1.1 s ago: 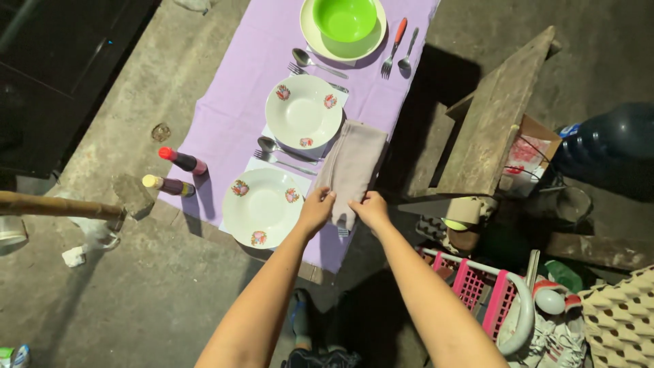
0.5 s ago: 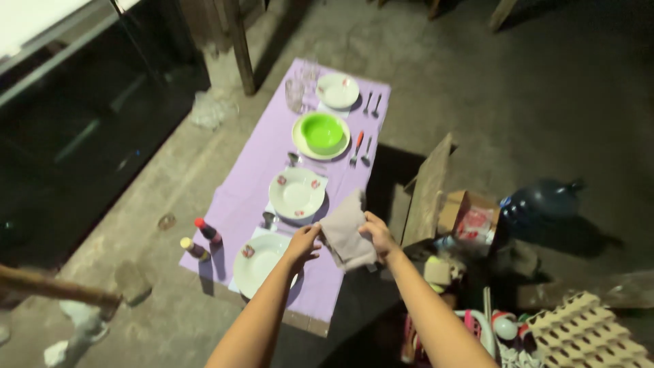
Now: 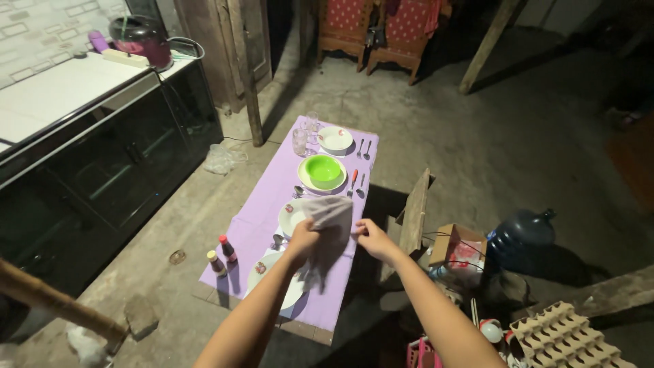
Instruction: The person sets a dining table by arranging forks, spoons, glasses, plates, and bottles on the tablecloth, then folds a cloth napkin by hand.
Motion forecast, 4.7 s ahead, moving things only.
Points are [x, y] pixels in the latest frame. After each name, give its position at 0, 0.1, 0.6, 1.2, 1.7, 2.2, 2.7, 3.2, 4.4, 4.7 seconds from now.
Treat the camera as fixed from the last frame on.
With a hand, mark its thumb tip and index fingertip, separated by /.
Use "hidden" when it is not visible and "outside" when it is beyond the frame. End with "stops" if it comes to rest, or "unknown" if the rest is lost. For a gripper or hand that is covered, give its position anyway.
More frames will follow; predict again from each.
beige cloth napkin: [325, 227] [328, 214] [334, 235] [326, 259] [292, 245] [286, 216] [274, 179] [259, 169] [262, 193] [261, 191]
left hand: [318, 234]/[324, 221] [328, 232]/[332, 223] [326, 252]/[327, 247] [300, 277]/[301, 252] [260, 250]/[249, 228] [250, 225]/[251, 215] [246, 189]/[236, 186] [237, 175]/[218, 176] [261, 208]/[262, 205] [267, 197]/[266, 193]
right hand: [355, 235]/[355, 225] [351, 214]/[347, 223] [350, 239]/[342, 218] [369, 230]/[365, 227] [327, 222]/[322, 206] [314, 188]/[311, 186] [292, 150]/[295, 140] [271, 138]/[267, 129] [284, 170]/[281, 173] [275, 177]/[272, 175]

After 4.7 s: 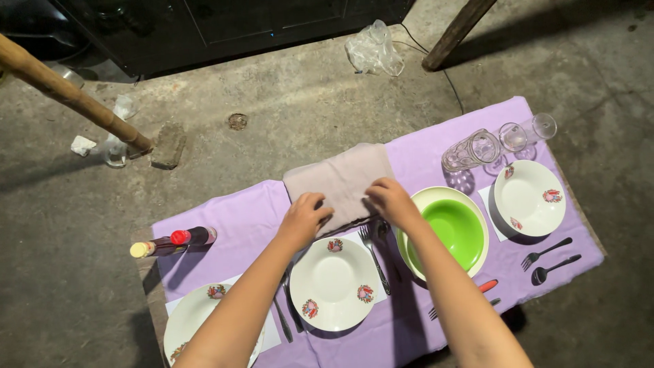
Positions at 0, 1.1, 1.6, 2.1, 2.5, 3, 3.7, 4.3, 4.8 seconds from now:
left hand: [325, 220]/[330, 212] [318, 226]/[305, 187] [309, 213]/[295, 185] [279, 238]/[271, 201] outside/[236, 317] outside outside outside outside
right hand: [370, 200]/[367, 194] [350, 199]/[351, 170] [412, 198]/[421, 175] [479, 304]/[499, 275] outside outside outside outside [343, 358]/[368, 343]

